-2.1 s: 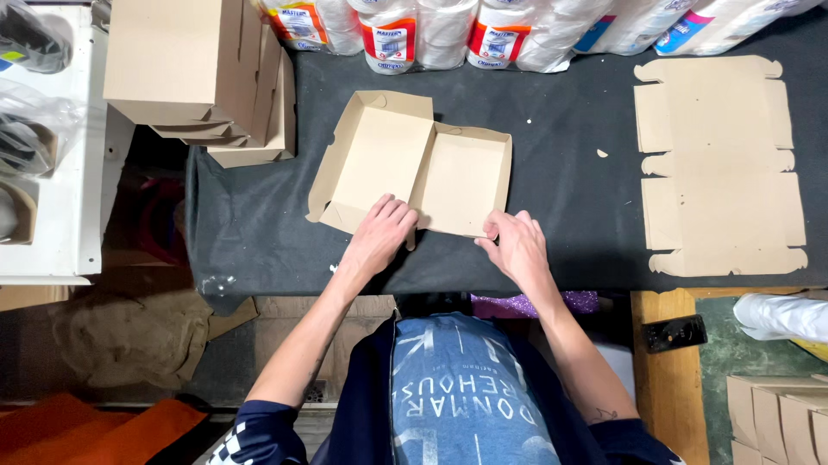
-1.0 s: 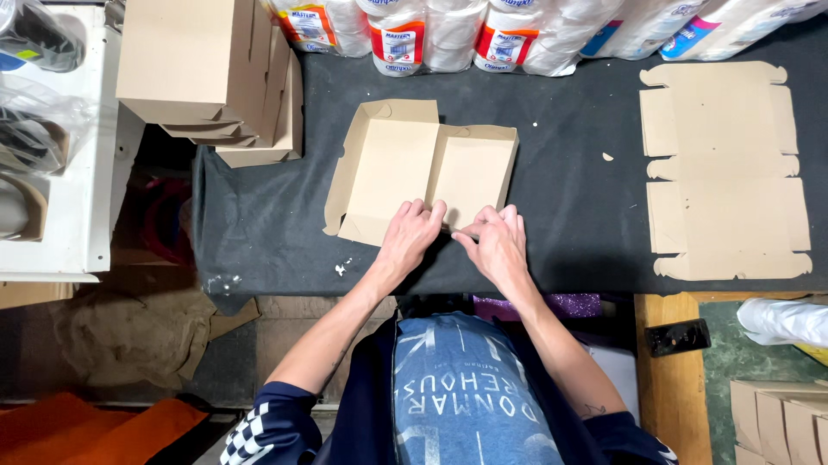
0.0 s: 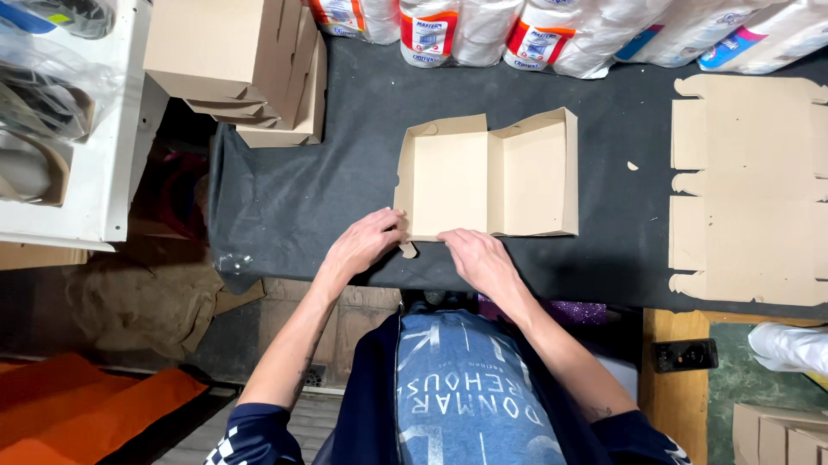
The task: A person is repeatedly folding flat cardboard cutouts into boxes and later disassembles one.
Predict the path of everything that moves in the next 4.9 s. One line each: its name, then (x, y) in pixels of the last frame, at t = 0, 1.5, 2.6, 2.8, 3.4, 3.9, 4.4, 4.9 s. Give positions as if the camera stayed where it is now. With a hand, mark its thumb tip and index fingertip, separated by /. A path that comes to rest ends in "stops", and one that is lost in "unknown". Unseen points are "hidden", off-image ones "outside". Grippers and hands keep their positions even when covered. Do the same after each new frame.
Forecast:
brown cardboard clamshell box: (488, 178) (485, 176) (451, 178) (453, 174) (442, 179) (167, 68) outside hidden
left hand: (398, 243)/(396, 241) (415, 233)/(413, 226) (404, 223)/(403, 201) (407, 228)/(404, 203) (431, 232)/(407, 202) (220, 176)/(237, 178) (233, 71)/(243, 47) (419, 257)/(423, 248)
right hand: (450, 244)/(440, 241) (448, 233)/(435, 232) (411, 235)/(412, 205) (409, 229)/(415, 197) (438, 220)/(475, 184) (430, 260)/(429, 231) (553, 259)/(552, 251) (693, 274)/(753, 300)

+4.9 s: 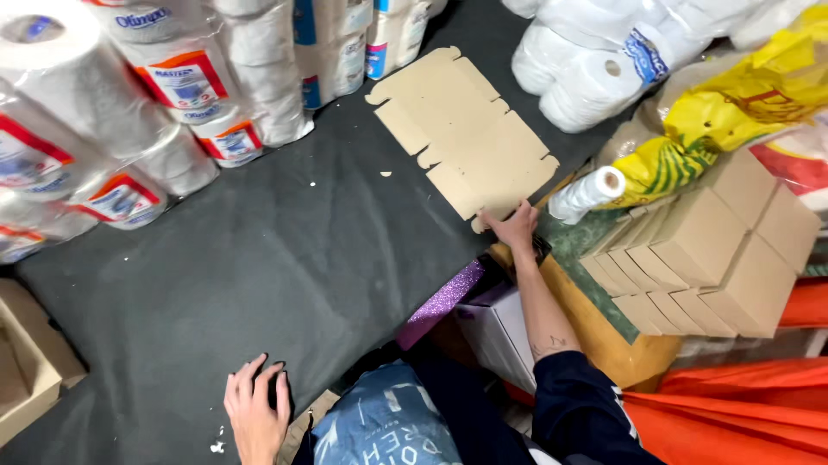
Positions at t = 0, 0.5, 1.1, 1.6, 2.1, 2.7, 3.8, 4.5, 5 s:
brown cardboard clamshell box: (462, 136) (462, 136) (460, 133) (463, 132) (377, 154) (240, 307) (267, 288) (267, 283) (257, 269)
left hand: (281, 378)/(278, 368) (284, 368)/(278, 362) (283, 369)/(278, 363) (283, 370)/(278, 364) (259, 365)/(231, 354) (307, 356)/(303, 351) (285, 380)/(267, 355) (269, 342)/(273, 346) (280, 392)/(237, 344)
right hand: (479, 214)/(522, 200) (489, 196)/(535, 192) (483, 194)/(526, 196) (513, 179)/(532, 184) (365, 288)/(377, 282) (361, 279)/(334, 291) (375, 294)/(364, 275) (298, 328)/(300, 325) (305, 316)/(312, 313)

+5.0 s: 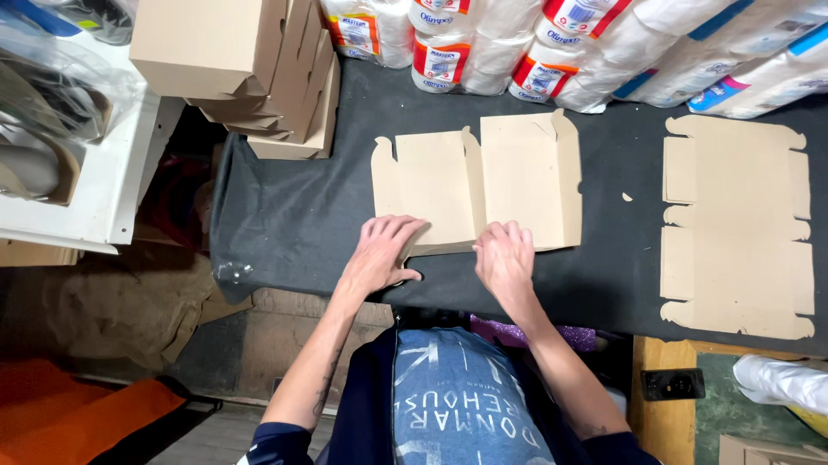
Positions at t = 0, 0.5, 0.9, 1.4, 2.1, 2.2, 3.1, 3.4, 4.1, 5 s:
brown cardboard clamshell box: (479, 185) (500, 205) (507, 203) (510, 204) (503, 201) (499, 182) (454, 183) (457, 175) (453, 175) (461, 183)
left hand: (419, 282)/(425, 223) (407, 257)/(410, 255) (426, 258)/(424, 250) (422, 259)/(442, 249) (394, 250)/(415, 234) (409, 234)/(408, 229) (461, 256)/(451, 248) (471, 244)/(467, 250) (479, 246)/(474, 255) (415, 256)/(442, 235)
right hand: (477, 248)/(482, 250) (456, 263)/(457, 259) (453, 263)/(452, 254) (454, 262)/(456, 254) (477, 279)/(475, 281) (505, 263)/(504, 265) (506, 290)/(514, 283) (507, 271)/(517, 274) (506, 267)/(515, 274) (495, 261)/(500, 263)

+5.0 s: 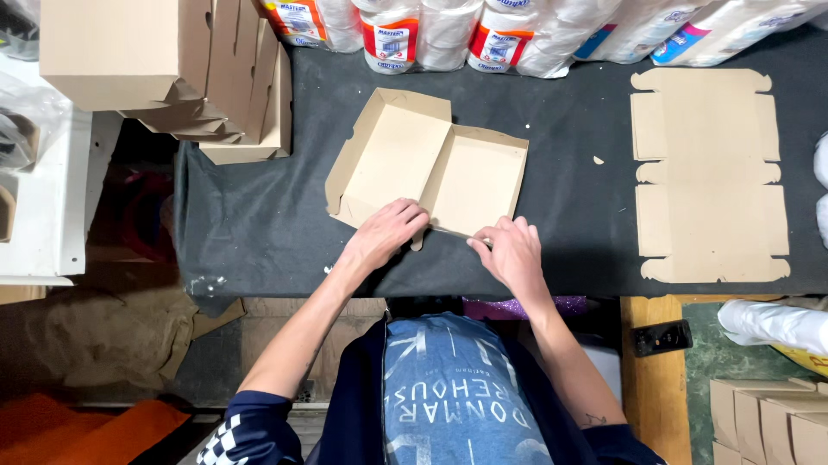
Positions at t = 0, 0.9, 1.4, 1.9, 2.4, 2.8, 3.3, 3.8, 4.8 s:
brown cardboard clamshell box: (430, 168) (441, 169) (451, 174) (467, 189) (433, 182) (432, 178) (436, 177) (427, 179) (386, 186)
left hand: (394, 247)/(418, 224) (419, 232)/(436, 221) (433, 254)/(438, 220) (370, 260)/(379, 246) (364, 249)/(363, 252) (377, 233)/(374, 235) (385, 235)/(393, 225) (382, 239)/(382, 234) (383, 244)/(379, 239)
right hand: (473, 243)/(478, 245) (468, 241)/(474, 247) (483, 243)/(484, 242) (438, 283)/(429, 250) (418, 256)/(404, 243) (431, 249)/(410, 230) (433, 249)/(413, 236) (481, 220)/(495, 197) (374, 238)/(367, 200)

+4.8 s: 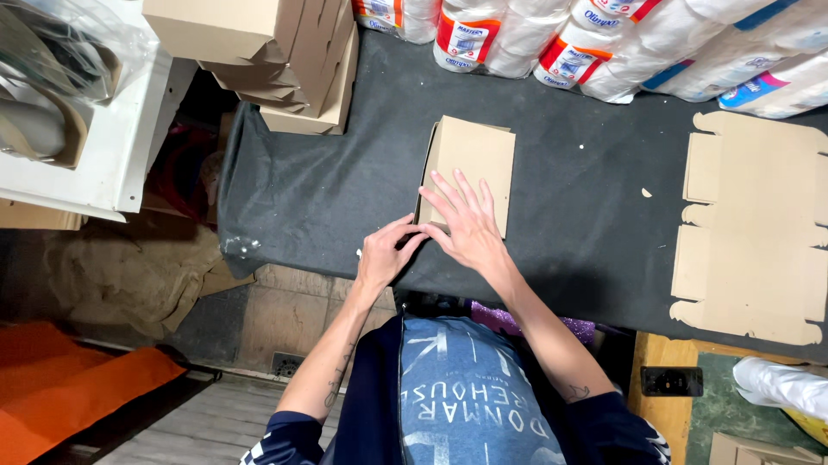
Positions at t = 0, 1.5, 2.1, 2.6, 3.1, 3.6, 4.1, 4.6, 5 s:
brown cardboard clamshell box: (467, 178) (292, 178) stops
brown cardboard clamshell box: (754, 226) (754, 226) (754, 226) (762, 222) (809, 261) (530, 181) (482, 181) stops
left hand: (423, 236)/(421, 231) (334, 221)/(333, 213) (439, 257)/(436, 259) (441, 254)/(435, 253) (435, 262)/(434, 258) (424, 261)/(391, 237) (490, 261)/(487, 258) (520, 256)/(514, 258) (519, 257)/(516, 258)
right hand: (418, 228)/(418, 190) (503, 256)/(506, 239) (704, 311)/(757, 343) (701, 303)/(752, 334) (815, 296)/(827, 307) (531, 305)/(529, 306) (574, 248)/(574, 236) (547, 274)/(546, 269) (532, 268)/(527, 266)

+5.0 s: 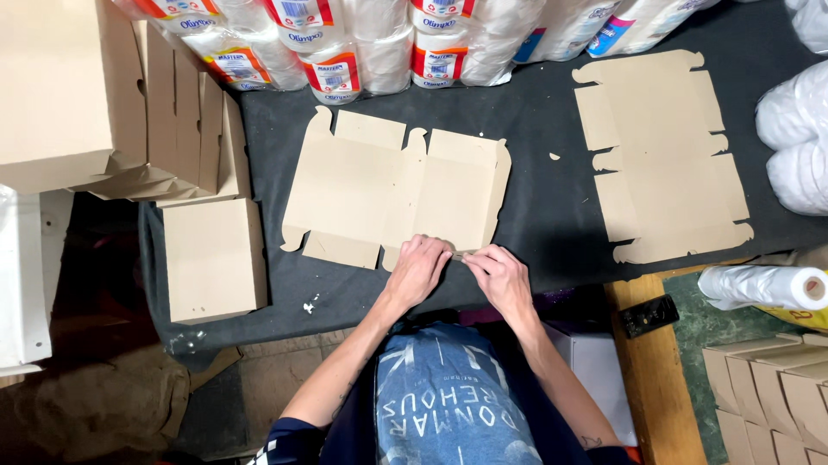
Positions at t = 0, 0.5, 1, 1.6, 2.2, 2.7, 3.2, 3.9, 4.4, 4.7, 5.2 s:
brown cardboard clamshell box: (399, 194) (411, 195) (418, 200) (423, 199) (425, 195) (436, 187) (428, 189) (403, 190) (405, 192) (407, 191) (403, 181)
left hand: (451, 255)/(451, 256) (399, 272)/(396, 261) (383, 248)/(383, 256) (402, 274)/(400, 250) (344, 280)/(345, 279) (368, 273)/(367, 268) (336, 270)/(346, 248) (422, 328)/(437, 282) (432, 315)/(431, 265) (407, 282)/(407, 253) (435, 250)/(428, 254)
right hand: (469, 261)/(463, 260) (465, 266)/(467, 248) (425, 259)/(426, 258) (415, 259)/(406, 237) (394, 266)/(403, 274) (395, 262)/(403, 272) (408, 277)/(412, 285) (443, 294)/(435, 277) (458, 293)/(458, 282) (469, 296)/(469, 286) (468, 268)/(473, 265)

